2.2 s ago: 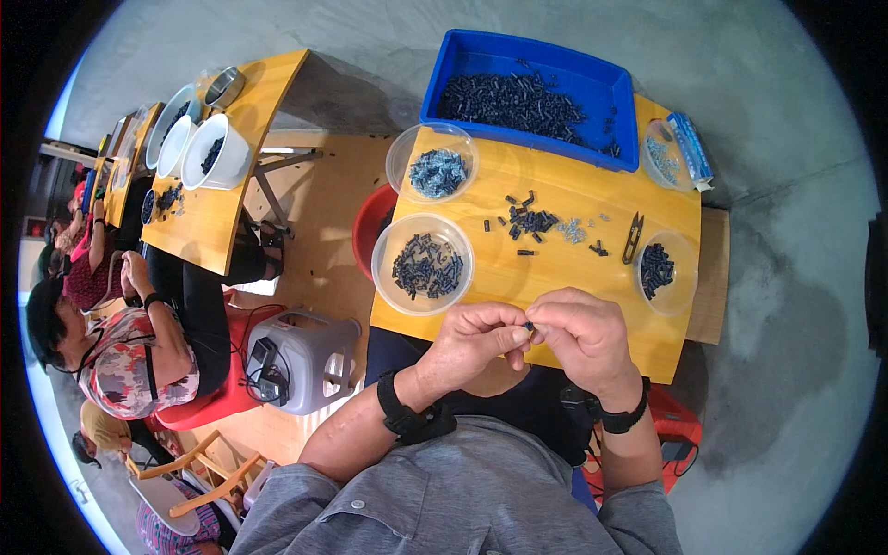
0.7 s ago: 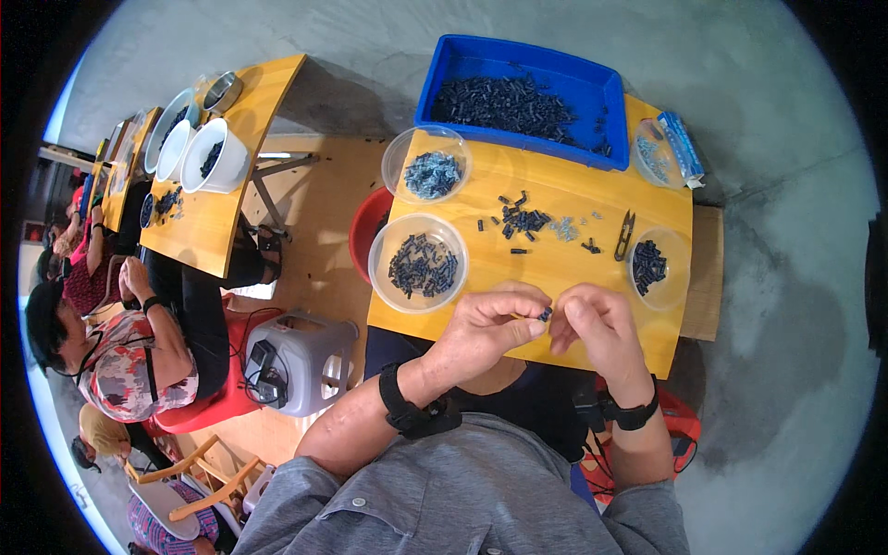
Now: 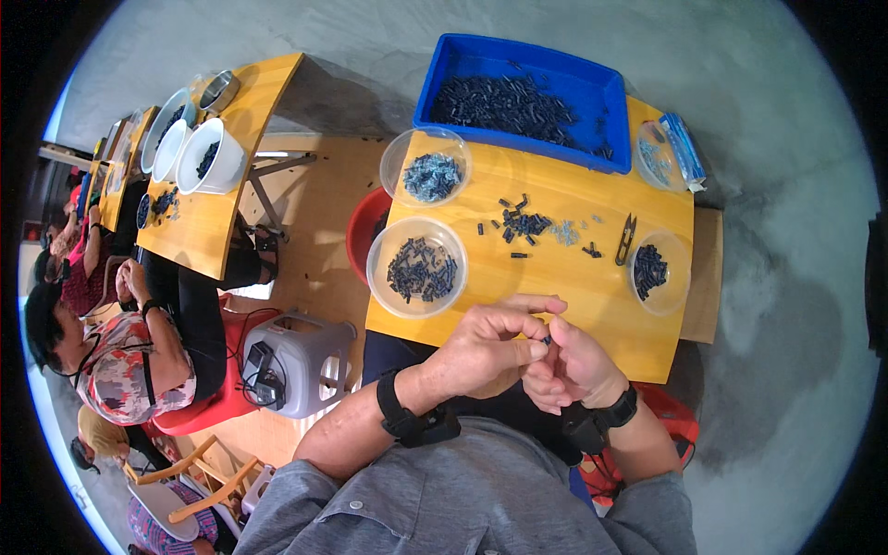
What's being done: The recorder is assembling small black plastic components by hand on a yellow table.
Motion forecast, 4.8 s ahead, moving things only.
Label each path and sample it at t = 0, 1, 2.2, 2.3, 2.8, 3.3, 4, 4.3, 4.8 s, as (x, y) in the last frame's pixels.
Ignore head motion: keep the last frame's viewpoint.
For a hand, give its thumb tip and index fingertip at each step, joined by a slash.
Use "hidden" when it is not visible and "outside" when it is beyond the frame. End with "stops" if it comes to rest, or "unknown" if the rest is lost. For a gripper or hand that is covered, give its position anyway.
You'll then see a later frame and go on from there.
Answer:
small black plastic component: (519, 255) (519, 255) (522, 259) (525, 272) (516, 320) (515, 331) (506, 313) (505, 311) (510, 320)
left hand: (542, 350)/(555, 340) (535, 358)/(549, 349) (508, 329)/(510, 312) (507, 317)/(506, 299) (516, 332)/(517, 324) (510, 340)/(512, 341) (507, 323)/(507, 319) (505, 322)/(507, 318) (510, 332)/(512, 322)
right hand: (562, 310)/(552, 380) (539, 330)/(536, 365) (528, 266)/(531, 261) (531, 280)/(533, 275) (526, 325)/(526, 326) (554, 305)/(547, 310) (560, 258)/(561, 246) (548, 259)/(551, 248) (541, 284)/(543, 278)

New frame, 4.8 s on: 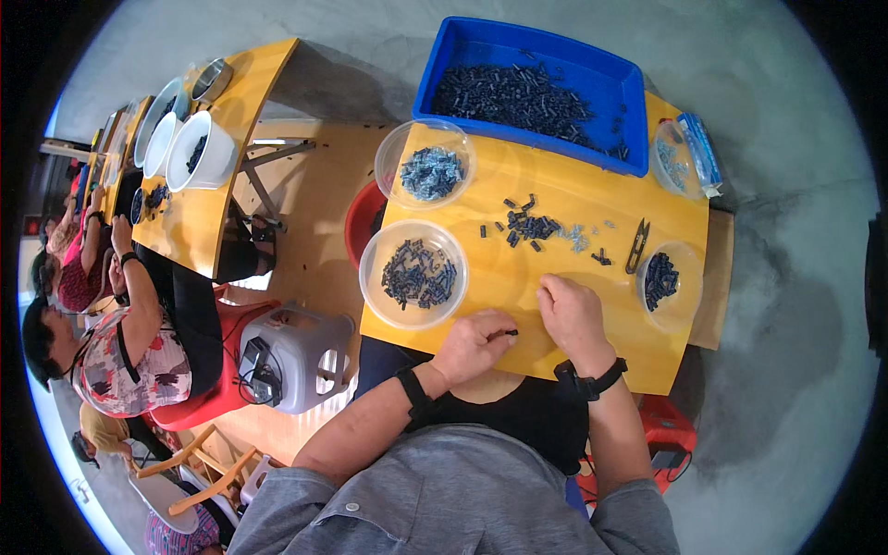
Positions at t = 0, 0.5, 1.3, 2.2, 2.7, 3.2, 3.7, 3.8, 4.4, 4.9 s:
small black plastic component: (511, 333) (511, 331) (514, 321) (528, 352) (526, 366) (530, 369) (536, 373) (536, 376) (532, 423) (537, 422)
tiny light blue plastic clip: hidden (545, 285) hidden (536, 343) (532, 355) (536, 352) (541, 349) (542, 350) (539, 380) (541, 383)
left hand: (510, 341)/(513, 330) (508, 339)/(511, 328) (509, 326)/(513, 323) (521, 348)/(528, 342) (520, 359)/(526, 354) (525, 353)/(534, 350) (533, 355)/(545, 353) (533, 355)/(544, 351) (532, 385)/(544, 381) (532, 387)/(544, 381)
right hand: (545, 291)/(547, 285) (564, 289)/(565, 281) (551, 296)/(553, 297) (544, 339)/(543, 348) (538, 354)/(540, 360) (535, 346)/(541, 347) (548, 359)/(556, 358) (548, 361)/(555, 359) (548, 389)/(551, 384) (551, 391)/(553, 388)

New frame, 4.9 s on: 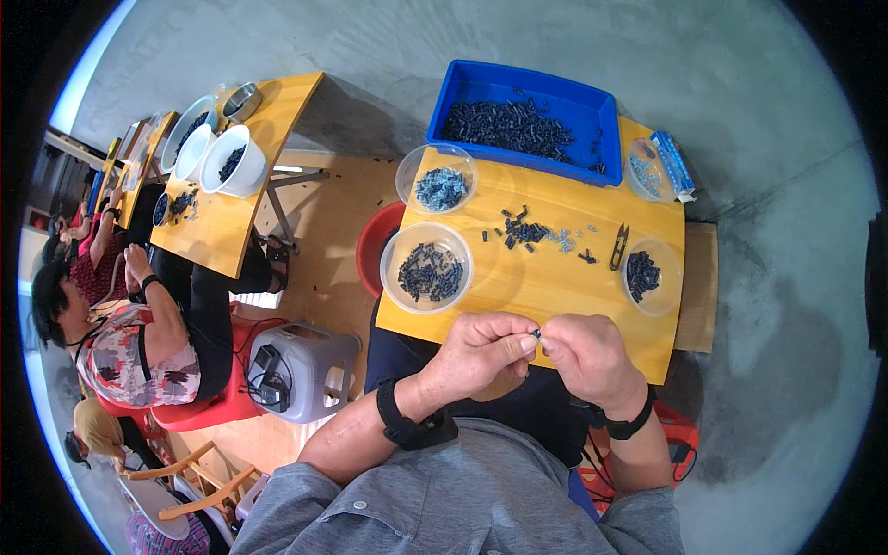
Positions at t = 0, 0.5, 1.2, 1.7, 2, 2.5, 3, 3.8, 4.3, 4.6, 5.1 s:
small black plastic component: (536, 334) (536, 338) (521, 323) (522, 321) (520, 316) (521, 319) (526, 321) stops
small black plastic sleeve: hidden hidden hidden (558, 299) (557, 297) (544, 317) (563, 305) (541, 317) (535, 322) stops
tiny light blue plastic clip: (538, 334) (532, 329) (525, 323) (526, 321) (524, 317) (525, 319) (530, 321) hidden hidden hidden hidden
left hand: (531, 342)/(541, 339) (532, 342)/(540, 346) (516, 330)/(527, 326) (517, 326)/(527, 322) (515, 324)/(523, 319) (518, 324)/(525, 320) (522, 326)/(529, 322) (524, 333)/(533, 331) (522, 335)/(531, 335) stops
right hand: (548, 338)/(548, 335) (547, 342)/(545, 337) (568, 294)/(561, 289) (571, 296)/(565, 290) (566, 297)/(557, 284) (557, 306)/(546, 311) (578, 306)/(567, 299) (556, 306)/(544, 311) (543, 311)/(535, 321) stops

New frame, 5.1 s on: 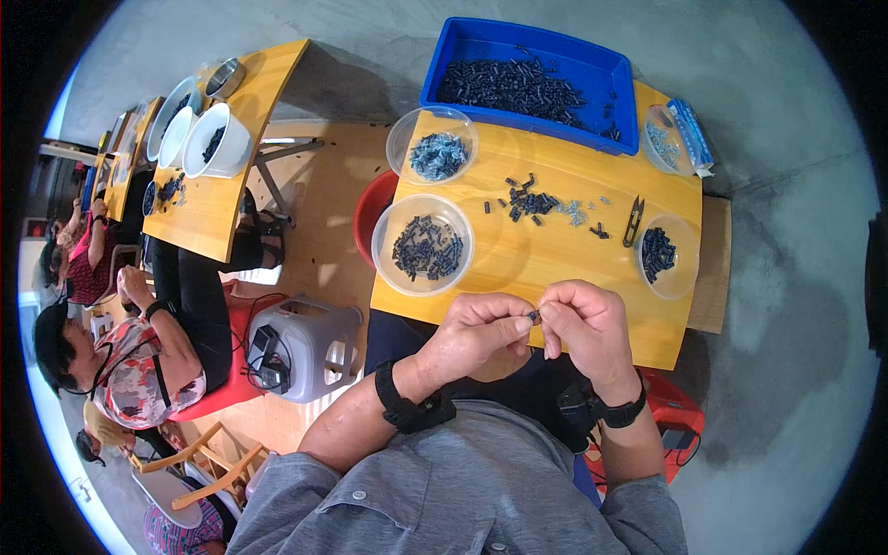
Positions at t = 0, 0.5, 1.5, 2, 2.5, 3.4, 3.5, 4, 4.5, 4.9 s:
small black plastic component: (533, 315) (528, 315) (539, 316) (540, 312) (540, 312) (547, 307) (547, 309) (552, 319) (551, 325) hidden
small black plastic sleeve: (537, 314) hidden hidden (543, 310) (543, 310) (551, 303) (551, 306) (555, 317) (552, 324) hidden
left hand: (526, 322)/(535, 327) (523, 321)/(531, 328) (538, 324)/(544, 324) (537, 321)/(542, 322) (535, 318)/(541, 323) (540, 318)/(551, 313) (541, 319)/(552, 312) (545, 329)/(557, 328) (544, 331)/(558, 335) (538, 327)/(556, 323)
right hand: (547, 305)/(542, 315) (537, 308)/(537, 317) (548, 306)/(547, 311) (550, 297)/(546, 306) (548, 298)/(547, 310) (563, 283)/(556, 304) (576, 276)/(555, 311) (575, 293)/(545, 352) (558, 298)/(553, 355) (538, 299)/(539, 343)

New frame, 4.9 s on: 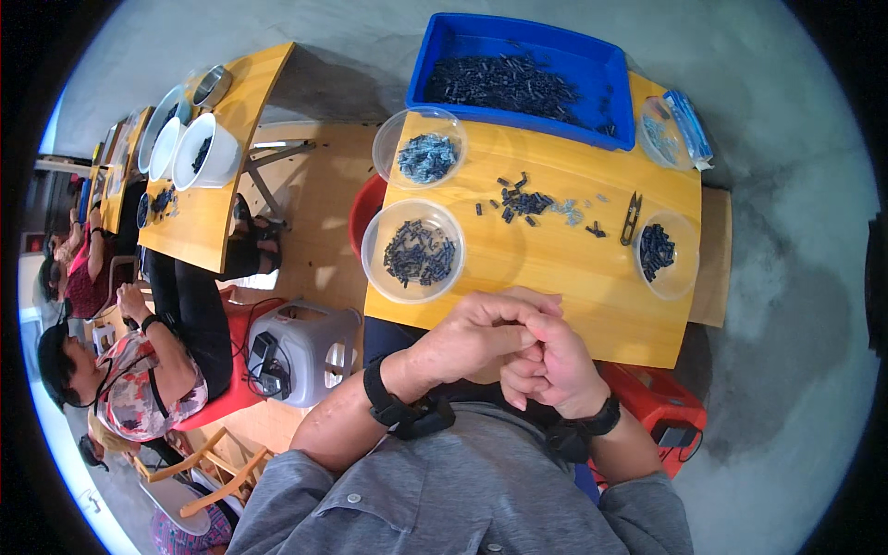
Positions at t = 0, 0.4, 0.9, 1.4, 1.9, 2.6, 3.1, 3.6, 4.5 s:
small black plastic component: hidden hidden hidden hidden (524, 235) (536, 285) (532, 298) (520, 311) (508, 301)
left hand: (532, 335)/(551, 331) (542, 345)/(559, 314) (501, 308)/(504, 303) (504, 302)/(506, 304) (503, 299)/(506, 295) (528, 304)/(532, 286) (527, 306)/(533, 302) (518, 313)/(523, 309) (505, 304)/(509, 303)
right hand: (532, 306)/(534, 351) (577, 304)/(574, 335) (629, 254)/(631, 255) (512, 227)/(518, 212) (520, 241)/(527, 229) (543, 293)/(540, 281) (544, 297)/(537, 290) (540, 301)/(537, 297) (567, 239)/(572, 218)

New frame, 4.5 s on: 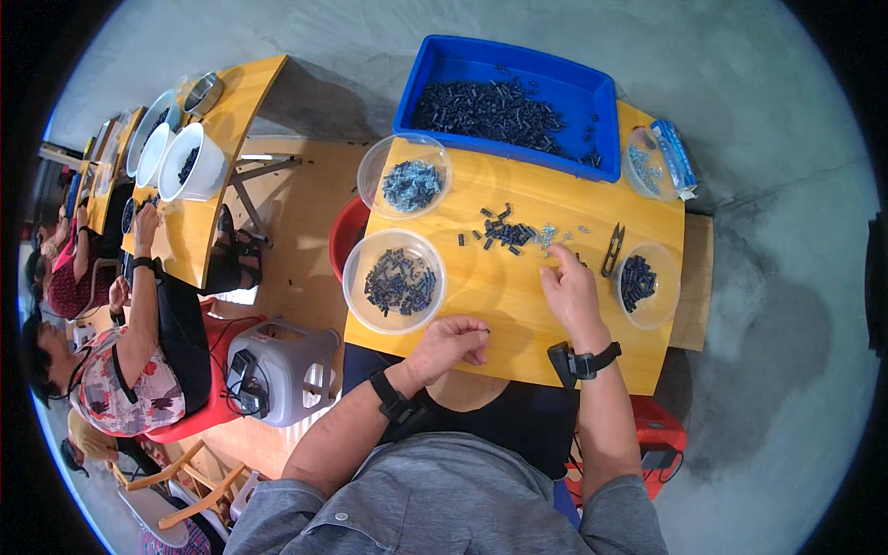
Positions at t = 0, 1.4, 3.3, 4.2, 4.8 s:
small black plastic component: (487, 330) (488, 331) (504, 338) stops
left hand: (484, 334)/(488, 333) (482, 334)/(489, 333) (498, 343)/(504, 339) (503, 345)/(510, 344) (503, 347)/(511, 348)
right hand: (548, 270)/(553, 249) (549, 275)/(554, 270) (523, 336)/(520, 341) (523, 335)/(519, 340) (521, 340)/(518, 349)

